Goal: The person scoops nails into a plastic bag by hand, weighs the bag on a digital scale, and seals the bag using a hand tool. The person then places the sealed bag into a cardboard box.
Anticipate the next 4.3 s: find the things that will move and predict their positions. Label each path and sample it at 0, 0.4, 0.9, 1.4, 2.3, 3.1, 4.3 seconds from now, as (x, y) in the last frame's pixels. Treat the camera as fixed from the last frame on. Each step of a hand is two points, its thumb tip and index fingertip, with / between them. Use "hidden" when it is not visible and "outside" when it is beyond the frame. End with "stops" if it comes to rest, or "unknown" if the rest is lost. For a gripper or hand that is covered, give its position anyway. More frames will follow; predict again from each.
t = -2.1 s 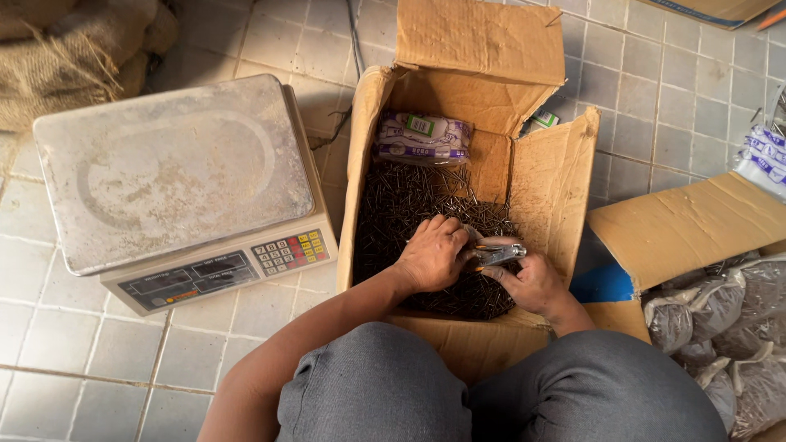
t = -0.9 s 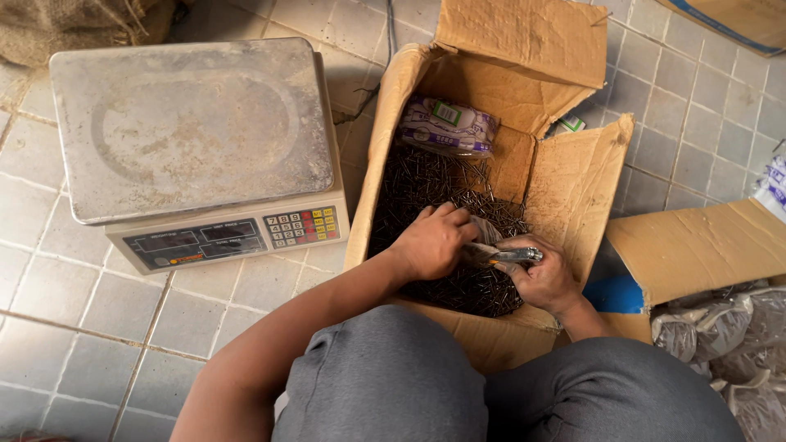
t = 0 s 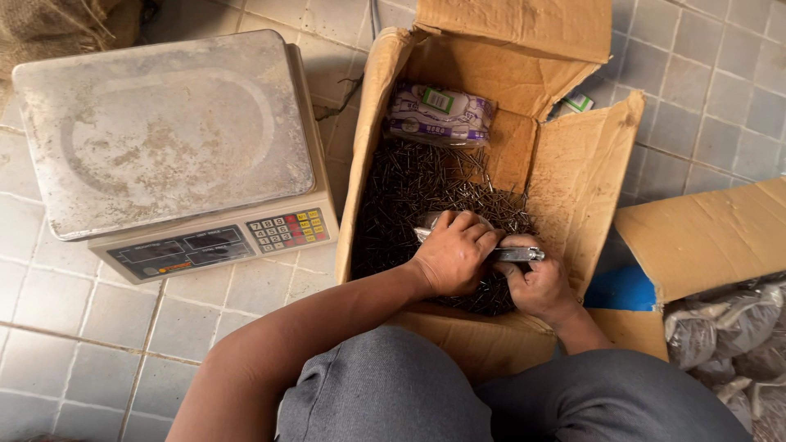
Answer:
metal stapler with orange tip: (513, 254) (514, 248) (520, 258) (484, 258) (493, 253) (489, 258) (483, 244)
left hand: (498, 266)/(496, 236) (489, 258)/(494, 239) (462, 242)/(461, 238) (461, 239)/(460, 223) (450, 258)/(450, 252) (454, 248)/(453, 239) (457, 249)/(461, 224)
right hand: (495, 259)/(500, 242) (498, 255)/(501, 243) (499, 265)/(508, 242) (467, 266)/(473, 242) (472, 262)/(476, 238) (472, 266)/(476, 240) (473, 250)/(474, 241)

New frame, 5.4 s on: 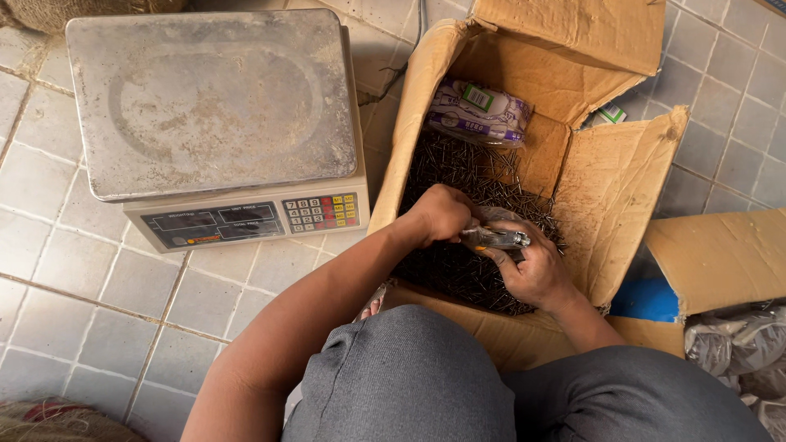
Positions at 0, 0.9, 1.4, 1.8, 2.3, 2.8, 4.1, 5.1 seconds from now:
metal stapler with orange tip: (496, 238) (503, 243) (496, 237) (492, 235) (488, 245) (479, 242) (547, 192) (534, 198)
clear plastic bag of nails: (489, 222) (497, 224) (494, 222) (481, 224) (480, 225) (482, 228) (508, 242) (492, 208)
left hand: (475, 223)/(481, 217) (476, 246)/(487, 221) (468, 238)/(483, 217) (447, 239)/(464, 235) (453, 231)/(450, 232) (443, 231)/(444, 233) (481, 281)/(510, 217) (502, 186)/(477, 185)
right hand: (485, 248)/(492, 223) (487, 245)/(492, 233) (484, 245)/(492, 234) (480, 248)/(487, 233) (465, 254)/(474, 231) (466, 251)/(467, 228) (549, 204)/(559, 203) (496, 209)/(503, 194)

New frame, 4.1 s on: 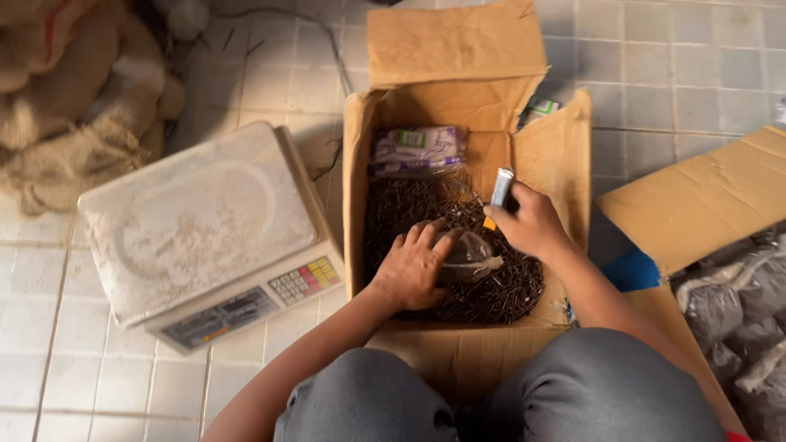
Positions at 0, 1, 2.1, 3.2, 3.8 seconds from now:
clear plastic bag of nails: (463, 255) (442, 229) (463, 214) outside outside
left hand: (450, 298)/(457, 233) (443, 208)/(430, 211) (460, 215)/(448, 202) outside outside
right hand: (488, 210)/(500, 206) (429, 232)/(450, 213) (449, 211)/(462, 194) outside outside

